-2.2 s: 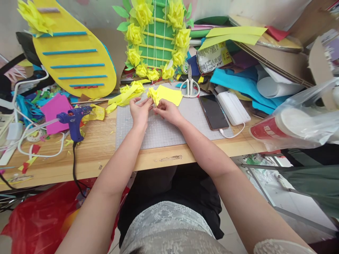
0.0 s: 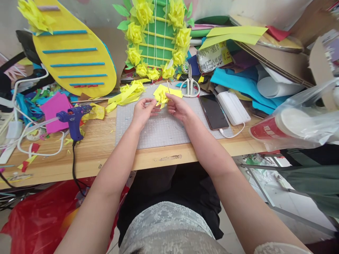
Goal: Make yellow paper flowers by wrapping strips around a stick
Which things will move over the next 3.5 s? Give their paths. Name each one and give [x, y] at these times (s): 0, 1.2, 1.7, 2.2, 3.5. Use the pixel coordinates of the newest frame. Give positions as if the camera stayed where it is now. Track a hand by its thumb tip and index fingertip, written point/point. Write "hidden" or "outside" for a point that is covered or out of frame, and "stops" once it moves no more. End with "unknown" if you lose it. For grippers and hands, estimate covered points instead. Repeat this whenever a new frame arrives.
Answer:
thin wooden stick: [169, 90] [171, 88] [168, 90] hidden [171, 97]
right hand: [164, 93]/[170, 98] [164, 90]/[167, 97] [165, 90]/[167, 99] [165, 88]/[167, 100] [160, 102]/[166, 103]

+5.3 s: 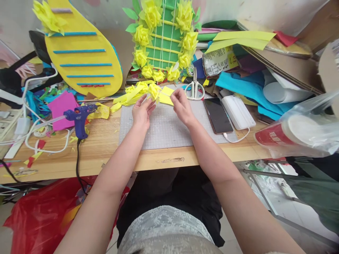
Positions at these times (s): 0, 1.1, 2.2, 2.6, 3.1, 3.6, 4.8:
left hand: [151, 99]/[147, 95] [157, 100]/[152, 95] [152, 100]/[145, 102] [152, 99]/[143, 102] [153, 98]/[142, 100] [153, 98]/[143, 99] [150, 99]/[139, 100]

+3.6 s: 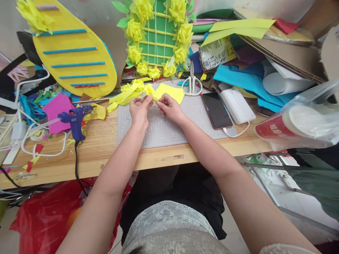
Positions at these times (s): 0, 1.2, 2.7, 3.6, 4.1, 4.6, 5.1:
yellow paper flower: [149, 91] [150, 94] [152, 93] [156, 97] [161, 93] stops
thin wooden stick: [155, 99] [155, 102] [156, 104] [161, 89] [165, 85] stops
left hand: [150, 96]/[140, 97] [146, 97]/[135, 98] [148, 97]/[138, 98] [153, 101]/[149, 101] [156, 102]/[156, 101] [156, 101]/[155, 98] [155, 100]/[150, 96]
right hand: [154, 101]/[160, 104] [156, 104]/[160, 108] [156, 108]/[161, 108] [159, 96]/[167, 99] [163, 93]/[171, 97] [162, 92]/[169, 97] [162, 92]/[168, 97]

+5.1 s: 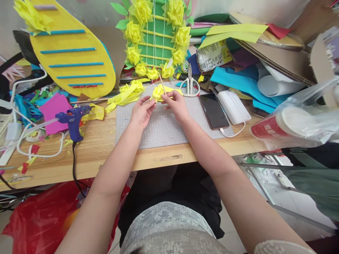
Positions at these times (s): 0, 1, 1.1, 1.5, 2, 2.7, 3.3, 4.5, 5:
yellow paper flower: [158, 93] [154, 89] [154, 89] [152, 89] [147, 90] [149, 92] stops
thin wooden stick: [163, 87] [154, 100] [154, 99] [153, 100] [153, 101] [152, 99] [153, 100] stops
left hand: [154, 100]/[149, 97] [154, 100]/[146, 93] [154, 99]/[146, 93] [150, 98]/[140, 97] [147, 97]/[138, 101] [147, 97]/[141, 97] [147, 98]/[139, 99] [146, 99]/[142, 99] [147, 99]/[137, 101]
right hand: [161, 93]/[166, 98] [157, 101]/[157, 105] [157, 101]/[157, 106] [153, 101]/[156, 106] [151, 102]/[157, 105] [155, 101]/[159, 108] [156, 101]/[159, 103] [157, 101]/[159, 104] [156, 103]/[158, 106]

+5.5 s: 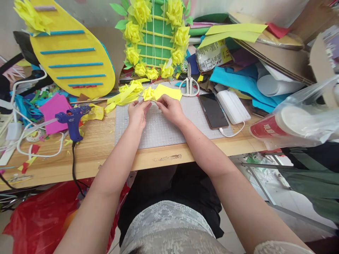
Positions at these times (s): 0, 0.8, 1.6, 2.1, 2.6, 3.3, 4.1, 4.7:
yellow paper flower: [149, 94] [148, 95] [148, 96] [148, 96] [152, 96] [137, 91] [150, 86] [153, 81]
thin wooden stick: [153, 101] [153, 101] [153, 103] [153, 102] [155, 102] [164, 91] [185, 87] [186, 88]
left hand: [149, 101]/[139, 101] [153, 100]/[139, 95] [148, 103]/[136, 101] [149, 102]/[136, 100] [149, 95]/[148, 97] [136, 94]/[136, 94] [153, 86]/[148, 82] [149, 79]/[145, 77]
right hand: [155, 102]/[157, 105] [155, 103]/[158, 106] [156, 105]/[158, 107] [156, 104]/[159, 107] [156, 105]/[156, 106] [172, 86]/[171, 89] [194, 73]/[189, 85] [190, 75]/[187, 86]

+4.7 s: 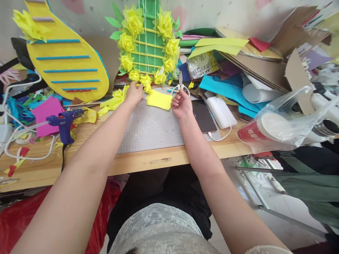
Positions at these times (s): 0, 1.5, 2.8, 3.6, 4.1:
yellow paper flower: [147, 87] [140, 93] [140, 93] hidden hidden
thin wooden stick: [176, 94] [152, 123] hidden hidden hidden
yellow paper sheet: [159, 99] [157, 100] [151, 108] [140, 98] [138, 102]
left hand: [142, 85]/[139, 83] [147, 122]/[144, 121] [141, 117]/[145, 112] [136, 98]/[139, 97] [135, 98]/[138, 100]
right hand: [180, 83]/[178, 93] [165, 108]/[165, 106] [162, 104]/[161, 101] [152, 98]/[156, 102] [149, 107]/[152, 104]

